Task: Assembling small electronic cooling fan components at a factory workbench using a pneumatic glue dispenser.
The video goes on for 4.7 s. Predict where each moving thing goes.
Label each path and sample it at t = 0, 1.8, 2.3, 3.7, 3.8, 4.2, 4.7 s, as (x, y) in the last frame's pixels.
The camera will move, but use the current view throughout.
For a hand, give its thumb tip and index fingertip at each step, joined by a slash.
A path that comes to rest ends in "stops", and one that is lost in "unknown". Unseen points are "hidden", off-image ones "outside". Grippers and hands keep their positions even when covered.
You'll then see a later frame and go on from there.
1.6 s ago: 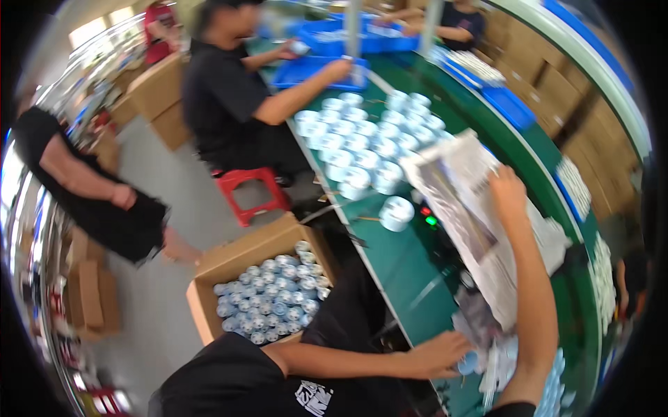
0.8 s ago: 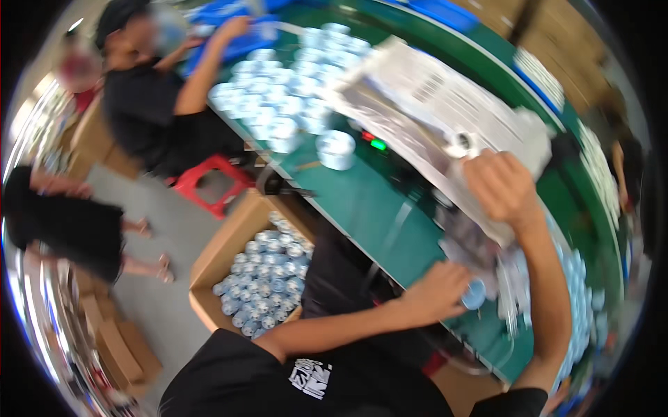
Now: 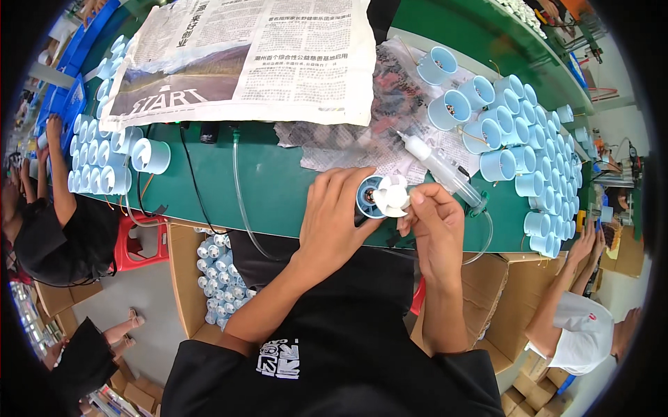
newspaper sheet: (245, 63) (245, 63) (245, 63) (196, 170) (197, 135) outside outside
light blue fan housing: (371, 197) (334, 202) (97, 105) (90, 109) stops
white fan impeller: (391, 196) (325, 201) (94, 100) (87, 105) stops
left hand: (373, 217)/(371, 170) (351, 222)/(328, 188) (106, 89)/(95, 87) (100, 255)/(104, 247) (107, 267)/(115, 254) (167, 219)/(182, 212) (134, 168)/(114, 159)
right hand: (417, 193)/(409, 196) (445, 202)/(433, 227) (408, 206)/(411, 228) (289, 104)/(282, 73) (293, 33)/(289, 19) unknown

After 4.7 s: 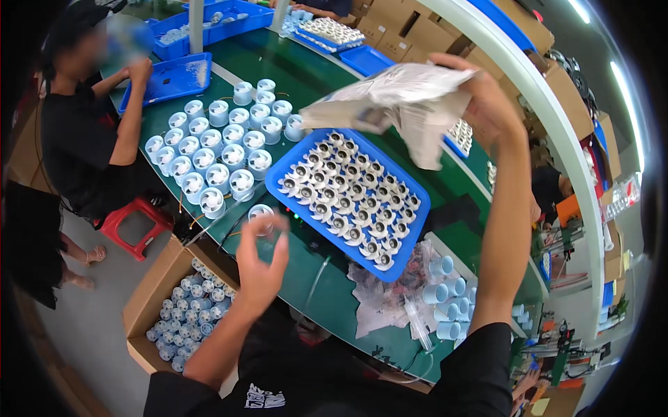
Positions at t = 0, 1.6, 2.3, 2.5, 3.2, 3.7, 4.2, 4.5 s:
newspaper sheet: (402, 102) (380, 263) (404, 290) (411, 269) (387, 270) (440, 106) (407, 70) (407, 68)
left hand: (285, 238)/(270, 217) (320, 204)/(345, 211) (369, 277)/(369, 261) (367, 247)/(366, 231) (317, 230)/(317, 213) (219, 272)/(233, 273) (254, 267)/(242, 267) (263, 278)/(232, 282)
right hand: (455, 70)/(431, 63) (454, 233)/(450, 209) (490, 247)/(480, 242) (486, 260)/(475, 250) (449, 275)/(438, 261) (477, 128)/(470, 121) (422, 76)/(414, 73) (408, 66)/(405, 64)

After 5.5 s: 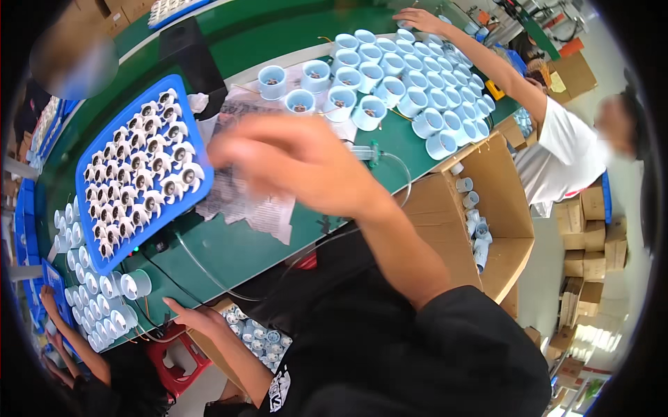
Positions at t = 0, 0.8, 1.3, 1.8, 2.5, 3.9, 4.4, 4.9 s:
glue dispenser syringe: (360, 152) (360, 152) (360, 152) (360, 152) (379, 160) (343, 198) (352, 154) (306, 165)
light blue fan housing: (440, 146) (447, 153) (297, 202) (324, 162) (272, 231) hidden (276, 229) (278, 227)
left hand: (164, 298)/(165, 293) (195, 334)/(192, 331) (320, 204)/(283, 183) (350, 172)/(318, 146) (300, 236)/(272, 209) unknown
right hand: (232, 151)/(222, 163) (452, 158)/(458, 159) (327, 211)/(329, 202) (358, 170)/(342, 161) (380, 161)/(364, 146) (340, 203)/(327, 185) (362, 146)/(354, 156) (308, 149)/(310, 167)

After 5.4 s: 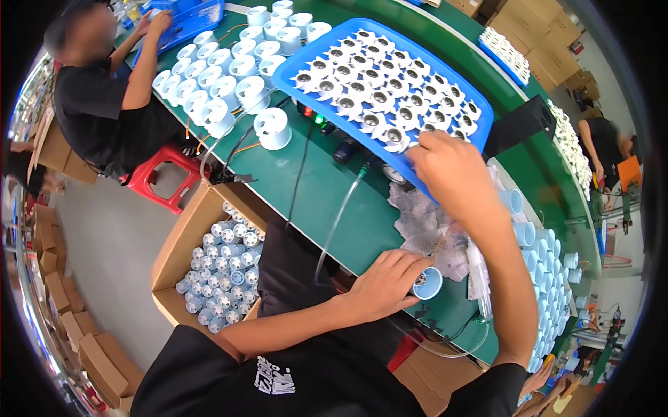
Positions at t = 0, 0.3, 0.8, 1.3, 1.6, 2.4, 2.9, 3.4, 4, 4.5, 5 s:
light blue fan housing: (426, 283) (427, 280) (428, 286) (429, 281) (427, 282) (425, 282) (427, 280) outside (240, 23) outside outside
white fan impeller: (417, 146) (443, 161) (488, 190) (427, 280) (426, 281) (424, 280) (427, 278) outside outside outside outside
left hand: (414, 299)/(431, 262) (418, 294)/(432, 260) (424, 294)/(433, 262) (411, 293)/(429, 258) (411, 292)/(428, 259) (415, 290)/(431, 258) (423, 297)/(430, 277) (258, 0)/outside (252, 20)/(238, 17) unknown
right hand: (429, 168)/(421, 161) (427, 157)/(422, 152) (507, 197)/(503, 199) (439, 278)/(442, 279) (434, 278)/(439, 277) (438, 289)/(435, 281) (478, 296)/(457, 314) (463, 296)/(441, 309) (457, 291)/(440, 302) (451, 290)/(439, 299) (447, 287)/(439, 294)

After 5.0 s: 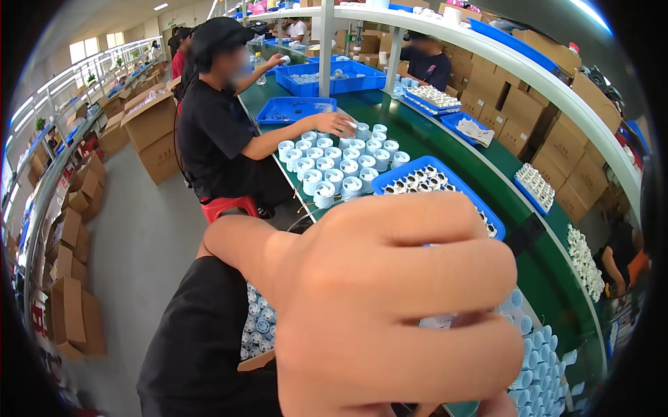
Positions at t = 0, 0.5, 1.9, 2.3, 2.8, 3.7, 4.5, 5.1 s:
glue dispenser syringe: (478, 358) (478, 358) (478, 358) (478, 358) (471, 396) (474, 385) (473, 388) (478, 380)
light blue fan housing: hidden hidden outside (471, 339) (463, 378) (443, 351) stops
left hand: (457, 413)/(460, 406) (431, 341)/(433, 323) (431, 358)/(440, 352) (469, 360)/(480, 334) (452, 395)/(481, 367) (430, 359)/(453, 336) unknown
right hand: (450, 362)/(442, 370) (460, 361)/(447, 373) outside (462, 381)/(472, 373) (456, 381)/(477, 374) (474, 382)/(475, 372) (469, 385)/(474, 373) (484, 390)/(478, 385)

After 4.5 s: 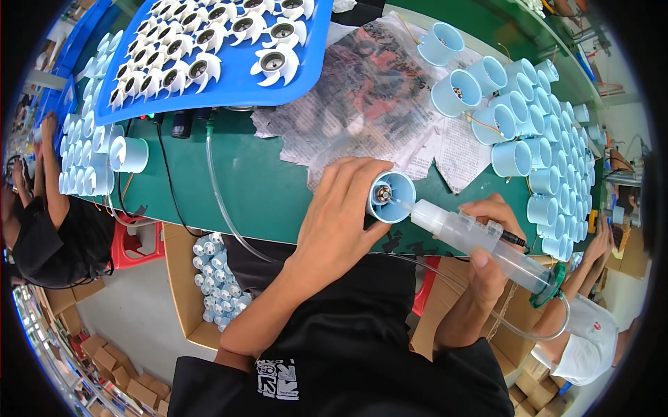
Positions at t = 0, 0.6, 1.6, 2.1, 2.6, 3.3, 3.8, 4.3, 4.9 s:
glue dispenser syringe: (483, 245) (478, 190) hidden hidden (438, 165) stops
light blue fan housing: (395, 194) (398, 191) (403, 174) (396, 183) (389, 193) (384, 189) (385, 186) (385, 187) (403, 188)
white fan impeller: (202, 70) (202, 70) (254, 121) (292, 160) (386, 193) (381, 190) (384, 189) (384, 187) (397, 189)
right hand: (474, 259)/(469, 208) (498, 207)/(485, 201) (286, 24)/(283, 22) (346, 191)/(321, 193) (409, 191)/(408, 188) (398, 182)/(394, 173) (411, 175)/(410, 180) (393, 178)/(397, 165) (478, 158)/(471, 194)

